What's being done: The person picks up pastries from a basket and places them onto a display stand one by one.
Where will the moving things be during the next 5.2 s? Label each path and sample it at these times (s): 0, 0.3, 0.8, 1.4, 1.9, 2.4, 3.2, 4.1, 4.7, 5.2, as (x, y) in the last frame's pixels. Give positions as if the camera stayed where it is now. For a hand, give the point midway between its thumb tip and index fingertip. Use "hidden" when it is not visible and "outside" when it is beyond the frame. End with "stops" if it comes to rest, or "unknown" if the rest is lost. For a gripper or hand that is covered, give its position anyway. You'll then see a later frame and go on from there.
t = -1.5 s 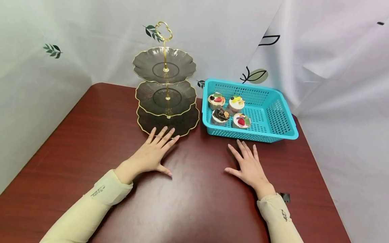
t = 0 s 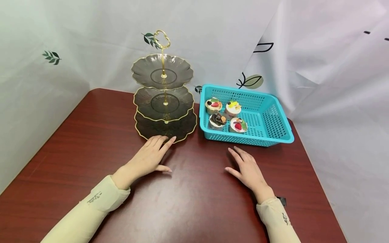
left hand: (169, 157) (171, 156) (173, 170) (169, 174) (169, 175) (185, 153) (203, 128) stops
right hand: (225, 160) (225, 160) (225, 159) (227, 156) (233, 149) (238, 140) (231, 116) (212, 121) (211, 121) (214, 119)

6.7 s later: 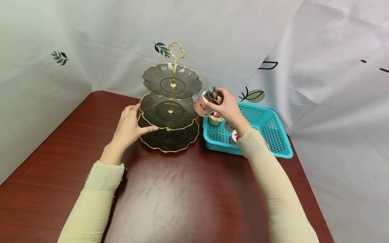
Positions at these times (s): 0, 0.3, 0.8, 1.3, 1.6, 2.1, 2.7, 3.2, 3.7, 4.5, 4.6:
chocolate-topped round cake: (207, 103) (198, 104) (185, 109) stops
right hand: (208, 95) (196, 94) (180, 98) (178, 100) (179, 100) (180, 100) (184, 102) (199, 101) (217, 107) (236, 119) (237, 120)

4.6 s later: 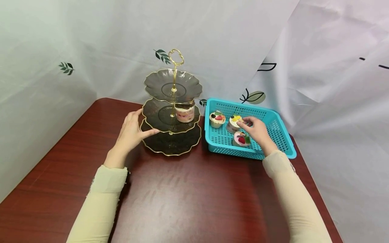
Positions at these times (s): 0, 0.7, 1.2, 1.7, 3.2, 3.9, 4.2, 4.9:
right hand: (239, 121) (241, 128) (239, 137) (238, 137) (237, 142) (237, 141) (237, 141) (238, 134)

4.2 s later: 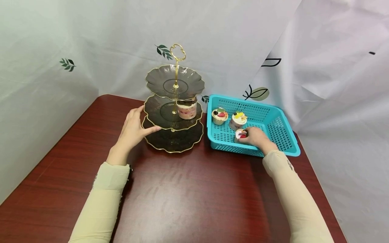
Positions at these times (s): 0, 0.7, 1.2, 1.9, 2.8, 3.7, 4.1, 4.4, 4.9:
pink strawberry cupcake: (242, 136) (242, 133) (241, 129) (238, 125) (218, 119) (195, 119) (189, 118) (183, 117) (169, 116)
right hand: (239, 138) (241, 131) (241, 128) (237, 123) (215, 116) (192, 116) (186, 114) (179, 114) (164, 113)

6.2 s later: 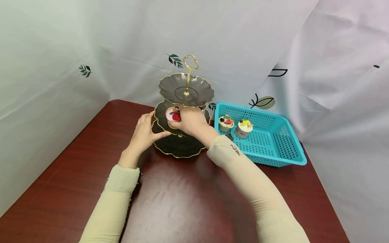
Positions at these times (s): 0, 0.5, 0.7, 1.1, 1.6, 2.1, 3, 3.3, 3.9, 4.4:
right hand: (168, 113) (170, 114) (170, 114) (173, 113) (178, 113) (186, 116) (201, 116) (206, 115) (223, 113) (234, 113)

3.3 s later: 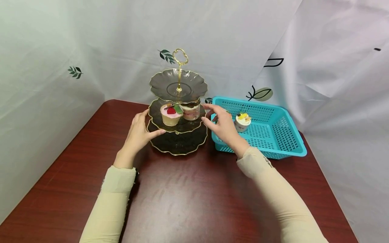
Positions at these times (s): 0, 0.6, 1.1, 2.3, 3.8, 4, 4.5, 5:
yellow-fruit-topped cream cake: (243, 122) (243, 122) (243, 122) (243, 122) (245, 120) (245, 121) (247, 118) (247, 115)
right hand: (200, 111) (218, 108) (230, 108) (242, 112) (241, 119) (242, 119) (244, 117) (244, 117)

